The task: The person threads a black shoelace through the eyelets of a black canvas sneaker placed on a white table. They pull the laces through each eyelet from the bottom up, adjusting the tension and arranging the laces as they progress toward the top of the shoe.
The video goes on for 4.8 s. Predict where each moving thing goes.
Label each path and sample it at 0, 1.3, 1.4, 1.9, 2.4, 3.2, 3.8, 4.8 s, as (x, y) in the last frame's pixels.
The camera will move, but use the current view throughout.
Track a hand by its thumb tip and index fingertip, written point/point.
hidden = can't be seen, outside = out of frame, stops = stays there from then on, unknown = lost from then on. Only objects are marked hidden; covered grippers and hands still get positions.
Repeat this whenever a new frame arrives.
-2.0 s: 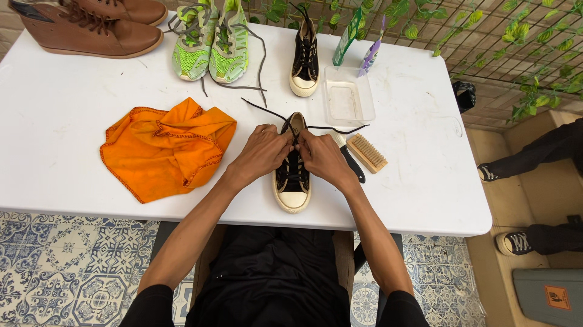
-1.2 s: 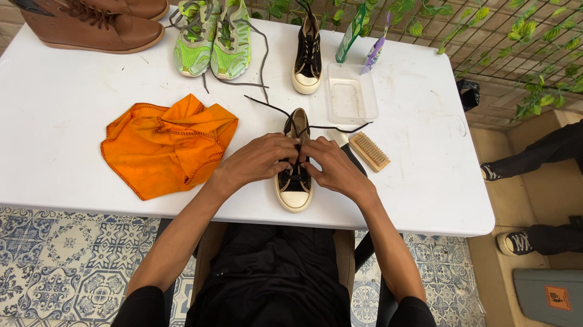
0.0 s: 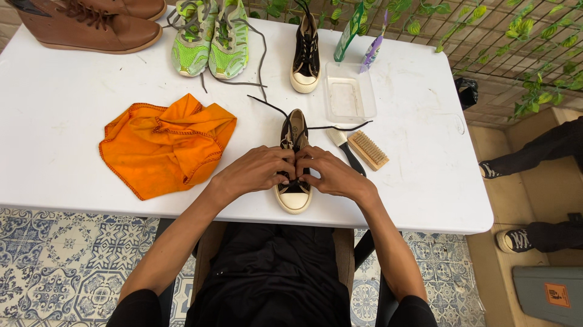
left hand: (287, 182)/(288, 182) (283, 163)/(284, 163) (281, 162)/(284, 161) (285, 170)/(284, 167) (277, 160)/(287, 160) (283, 163)/(286, 162) (276, 163)/(278, 159) (260, 151)/(273, 149)
right hand: (301, 179)/(301, 180) (303, 166)/(301, 164) (304, 165)/(303, 163) (301, 171)/(302, 165) (304, 161)/(303, 161) (299, 165)/(298, 164) (308, 165)/(302, 157) (314, 154)/(309, 151)

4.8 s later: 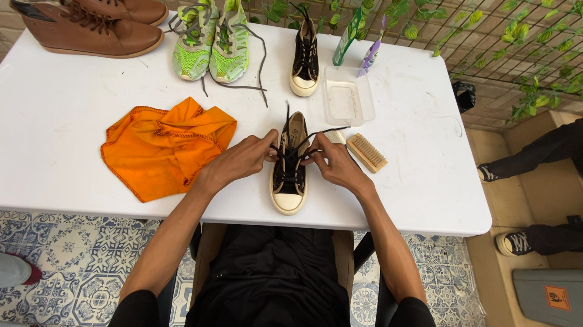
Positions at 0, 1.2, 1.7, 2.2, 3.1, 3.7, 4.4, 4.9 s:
black shoelace: (290, 163) (290, 163) (290, 161) (290, 161) (295, 150) (303, 141) (309, 133) (294, 156)
left hand: (259, 154)/(272, 152) (283, 160)/(280, 161) (286, 134)/(284, 133) (283, 141)/(282, 144) (297, 134)/(299, 131) (303, 139)/(300, 118) (305, 147)/(311, 130) (255, 109)/(261, 99)
right hand: (313, 157)/(308, 154) (300, 161)/(300, 165) (305, 133)/(304, 136) (302, 149)/(303, 151) (309, 135)/(313, 125) (315, 129)/(305, 124) (307, 138)/(303, 141) (391, 109)/(374, 114)

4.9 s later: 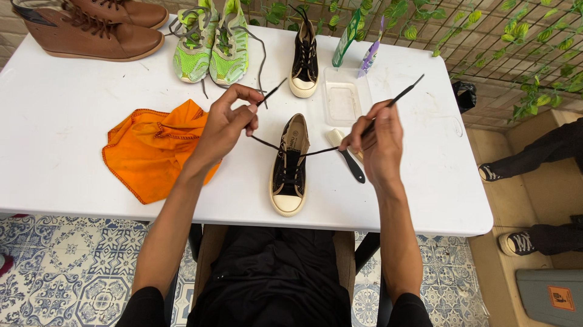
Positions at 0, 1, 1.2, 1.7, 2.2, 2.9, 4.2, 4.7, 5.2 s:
left hand: (253, 110)/(259, 100) (293, 153)/(295, 156) (293, 153)/(295, 155) (291, 153)/(297, 155) (281, 148)/(285, 148) (294, 151)/(296, 150) (269, 134)/(267, 135) (254, 125)/(254, 116) (241, 138)/(240, 121)
right hand: (388, 109)/(372, 114) (313, 160)/(320, 165) (310, 160)/(320, 164) (308, 158)/(314, 163) (303, 155)/(310, 161) (306, 156)/(309, 162) (308, 159)/(304, 156) (298, 149)/(298, 145) (303, 136)/(305, 117)

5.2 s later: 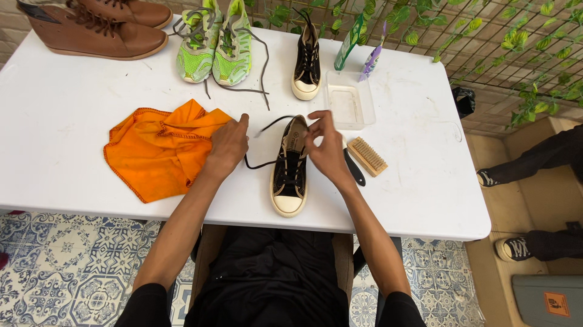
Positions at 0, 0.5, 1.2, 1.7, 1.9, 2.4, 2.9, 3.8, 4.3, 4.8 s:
left hand: (244, 139)/(244, 121) (258, 139)/(257, 129) (283, 145)/(283, 143) (268, 156)/(269, 160) (272, 155)/(271, 159) (276, 155)/(274, 160) (287, 147)/(281, 156) (280, 151)/(276, 154) (282, 146)/(280, 142) (291, 144)/(288, 152)
right hand: (307, 137)/(309, 118) (314, 132)/(313, 122) (290, 140)/(292, 141) (295, 153)/(294, 156) (296, 152)/(294, 157) (296, 151)/(294, 158) (296, 158)/(296, 156) (299, 147)/(299, 149) (311, 131)/(313, 126) (297, 143)/(300, 146)

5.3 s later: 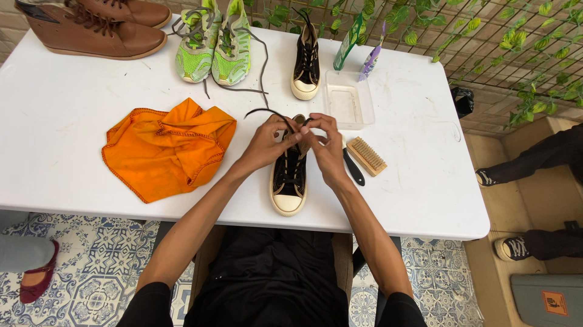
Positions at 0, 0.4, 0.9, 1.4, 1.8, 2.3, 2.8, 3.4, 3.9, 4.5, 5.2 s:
black shoelace: (294, 144) (293, 144) (290, 152) (301, 156) (298, 159) (297, 159) (297, 159) (295, 159) (296, 162) (295, 158) (288, 151)
left hand: (302, 134)/(301, 134) (302, 134)/(304, 142) (263, 110)/(266, 126) (304, 139)/(303, 139) (299, 146)/(298, 145) (299, 147)/(302, 147) (298, 145)/(305, 149) (299, 146)/(302, 146) (304, 147)/(301, 144) (297, 143)/(302, 142) (253, 122)/(255, 121)
right hand: (303, 126)/(301, 131) (309, 126)/(312, 121) (345, 120)/(359, 97) (332, 131)/(323, 115) (320, 140)/(321, 141) (312, 151)/(315, 158) (316, 152)/(315, 158) (313, 152)/(309, 142) (313, 159)/(304, 143) (311, 151)/(302, 142) (309, 156)/(304, 144)

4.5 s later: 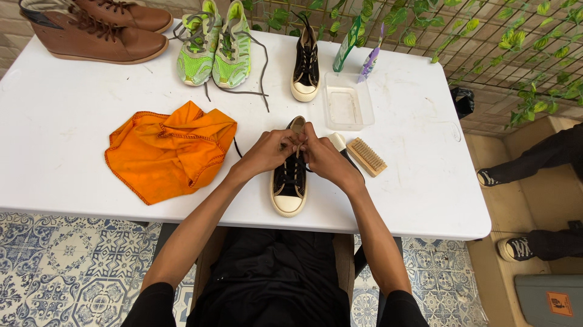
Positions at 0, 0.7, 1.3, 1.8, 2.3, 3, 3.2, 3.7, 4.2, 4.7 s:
left hand: (296, 145)/(301, 144) (253, 124)/(254, 124) (255, 162)/(244, 143) (250, 167)/(255, 148) (268, 147)/(277, 144) (280, 148)/(280, 147) (276, 150)/(276, 151) (281, 155)/(276, 155) (286, 153)/(283, 154) (279, 142)/(286, 149)
right hand: (310, 152)/(301, 144) (308, 157)/(303, 146) (292, 144)/(296, 147) (300, 134)/(307, 128) (285, 146)/(291, 151) (295, 146)/(296, 152) (296, 147)/(297, 152) (298, 142)/(296, 150) (298, 150)/(296, 148) (315, 119)/(315, 119)

